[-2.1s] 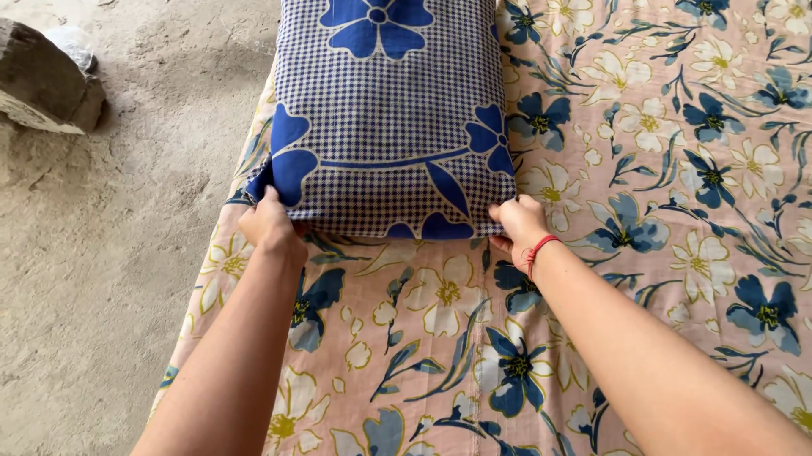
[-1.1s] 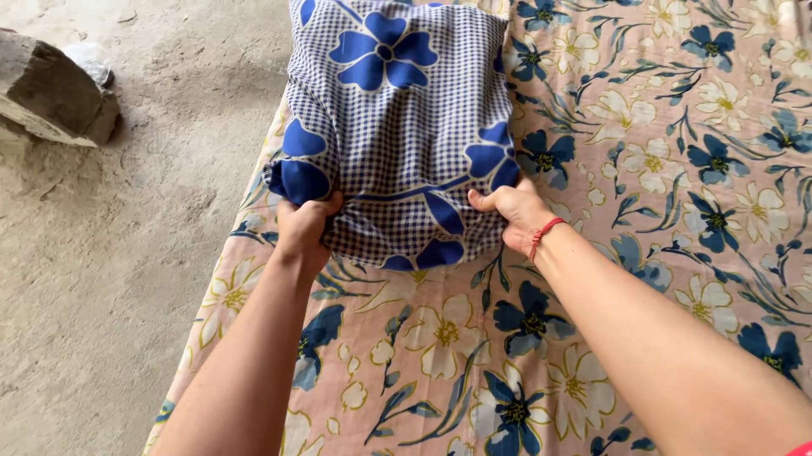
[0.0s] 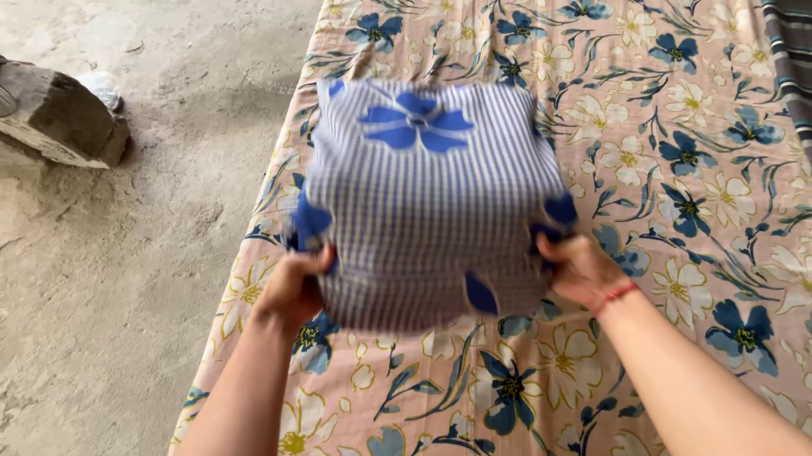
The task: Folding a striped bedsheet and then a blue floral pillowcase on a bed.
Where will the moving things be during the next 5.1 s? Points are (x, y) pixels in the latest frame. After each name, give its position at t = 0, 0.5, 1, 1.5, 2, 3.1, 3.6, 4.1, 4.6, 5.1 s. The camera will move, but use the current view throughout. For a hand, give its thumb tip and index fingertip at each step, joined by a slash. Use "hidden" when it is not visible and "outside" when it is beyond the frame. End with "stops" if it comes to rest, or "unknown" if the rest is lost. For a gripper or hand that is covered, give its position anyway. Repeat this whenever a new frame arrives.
blue floral checkered pillow: (425, 200) (440, 259) (441, 255) (443, 253) (439, 242) (432, 248) (437, 253) (436, 249) (430, 245) (424, 242)
left hand: (333, 252)/(350, 233) (386, 280)/(362, 256) (346, 381)/(354, 327) (363, 394)/(383, 315) (348, 324)/(337, 307) (350, 340)/(350, 336) (341, 315)/(340, 305) (368, 311)/(363, 361) (340, 314)/(326, 309) (310, 274)/(288, 291)
right hand: (539, 237)/(524, 219) (532, 264)/(521, 279) (556, 366)/(529, 343) (546, 345)/(544, 307) (563, 319)/(549, 306) (542, 340)/(526, 331) (532, 311)/(519, 312) (527, 304)/(527, 315) (523, 302)/(540, 303) (523, 261)/(533, 266)

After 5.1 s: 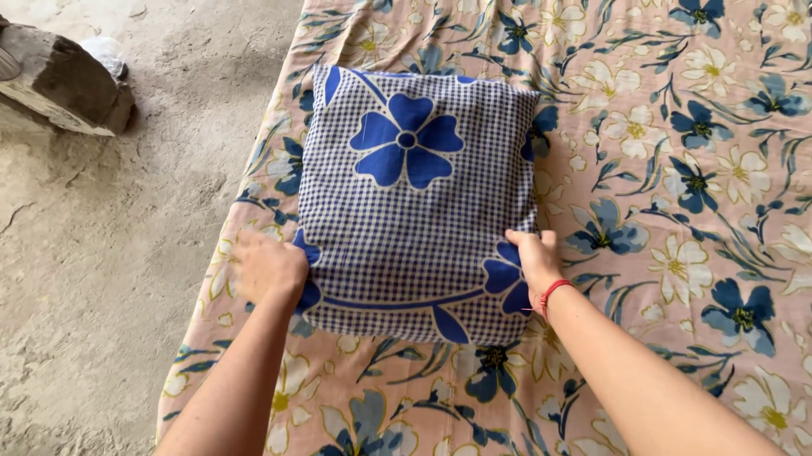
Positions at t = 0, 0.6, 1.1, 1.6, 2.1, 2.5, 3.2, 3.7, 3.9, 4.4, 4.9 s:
blue floral checkered pillow: (414, 209) (411, 210) (399, 208) (402, 210) (399, 213) (399, 213) (399, 213) (411, 209) (417, 213) (428, 216) (427, 210)
left hand: (292, 240)/(271, 257) (323, 191)/(290, 203) (391, 175)/(372, 134) (381, 155)/(361, 116) (388, 94)/(386, 58) (385, 71)/(361, 54) (376, 120)/(344, 82) (357, 172)/(295, 176) (353, 178)/(332, 205) (376, 209)/(350, 221) (373, 206)/(338, 226)
right hand: (512, 229)/(524, 235) (532, 204)/(533, 211) (439, 182)/(459, 148) (425, 152)/(444, 121) (397, 93)/(408, 68) (430, 82)/(451, 72) (476, 160)/(504, 139) (488, 201)/(524, 199) (496, 197)/(518, 224) (495, 211)/(501, 246) (492, 209)/(494, 240)

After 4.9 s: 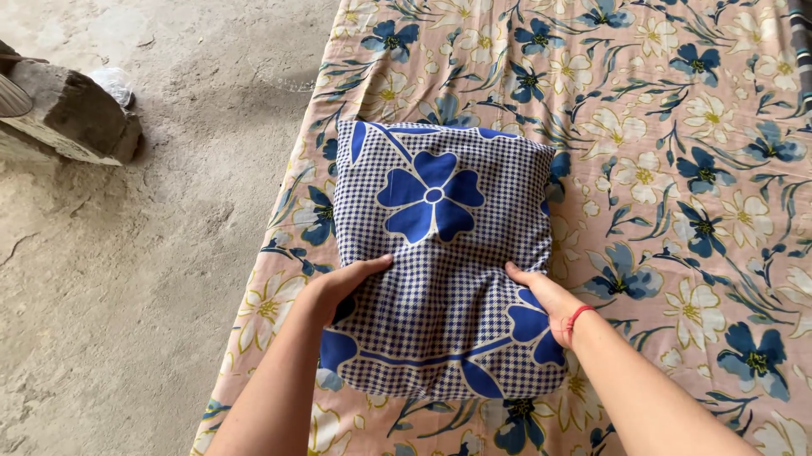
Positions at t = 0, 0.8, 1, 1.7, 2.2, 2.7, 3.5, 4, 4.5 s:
blue floral checkered pillow: (441, 260) (381, 192) (380, 195) (384, 209) (377, 207) stops
left hand: (392, 264)/(354, 278) (318, 217)/(278, 212) (311, 208)/(270, 224) (308, 224)/(265, 238) (370, 216)/(345, 171) (373, 184)/(364, 149) (373, 119)/(350, 79) (374, 122)/(337, 78) (366, 178)/(334, 135)
right hand: (509, 266)/(509, 292) (450, 224)/(463, 230) (449, 224)/(451, 237) (457, 248)/(474, 271) (409, 234)/(419, 200) (379, 195)/(391, 162) (399, 121)/(422, 91) (407, 129)/(452, 105) (419, 198)/(451, 168)

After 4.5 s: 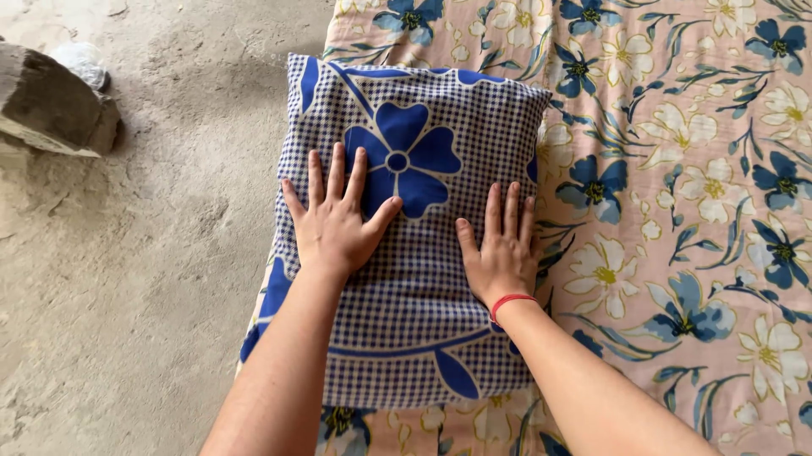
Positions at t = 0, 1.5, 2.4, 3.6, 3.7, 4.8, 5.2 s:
blue floral checkered pillow: (403, 236) (404, 220) (400, 231) (405, 227) (405, 227) (406, 231) (432, 219)
left hand: (399, 204)/(357, 149) (317, 279)/(299, 274) (406, 278)/(384, 225) (395, 151)/(375, 106) (394, 143)/(378, 98) (370, 114)/(272, 100) (358, 92)/(308, 65)
right hand: (460, 222)/(497, 184) (487, 298)/(491, 289) (434, 299)/(444, 247) (440, 138)/(468, 104) (425, 145)/(429, 95) (466, 163)/(525, 128) (513, 158)/(551, 127)

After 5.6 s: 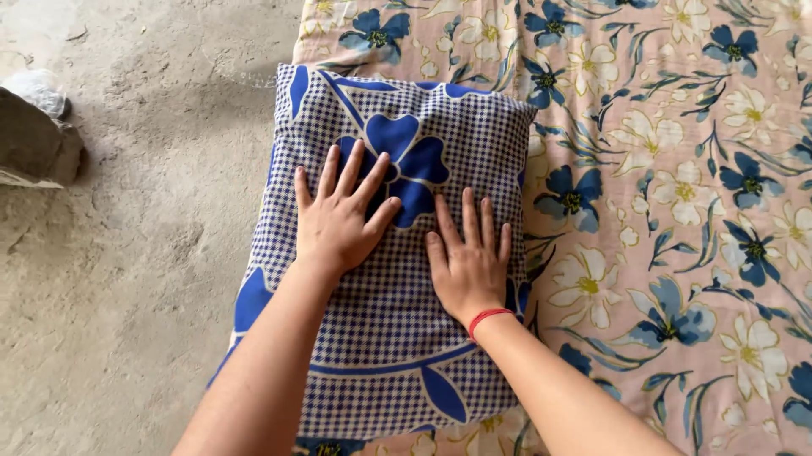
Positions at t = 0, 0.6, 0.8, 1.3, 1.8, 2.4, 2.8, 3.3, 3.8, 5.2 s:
blue floral checkered pillow: (388, 251) (393, 250) (395, 247) (400, 250) (398, 255) (414, 271) (396, 251) (391, 244) (392, 223) (424, 244)
left hand: (394, 199)/(379, 150) (359, 244)/(331, 205) (346, 266)/(308, 230) (305, 304)/(270, 321) (294, 346)/(238, 339) (414, 422)/(414, 329) (380, 351)/(426, 295) (341, 319)/(305, 297) (297, 310)/(239, 309) (468, 357)/(466, 282)
right hand: (430, 233)/(438, 194) (464, 268)/(486, 233) (473, 272)/(521, 270) (491, 316)/(486, 311) (498, 363)/(502, 344) (490, 425)/(482, 342) (511, 344)/(467, 297) (494, 342)/(495, 297) (466, 312)/(491, 275) (516, 368)/(504, 314)

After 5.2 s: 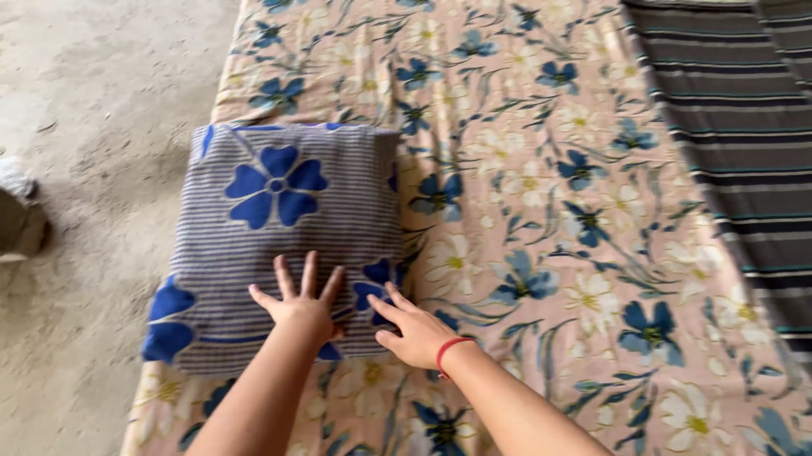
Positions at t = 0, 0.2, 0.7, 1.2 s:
left hand: (345, 338)/(342, 275) (381, 330)/(372, 265) (493, 368)/(464, 280) (530, 392)/(498, 298)
right hand: (380, 337)/(372, 295) (484, 327)/(478, 289) (592, 346)/(579, 305) (626, 368)/(617, 315)

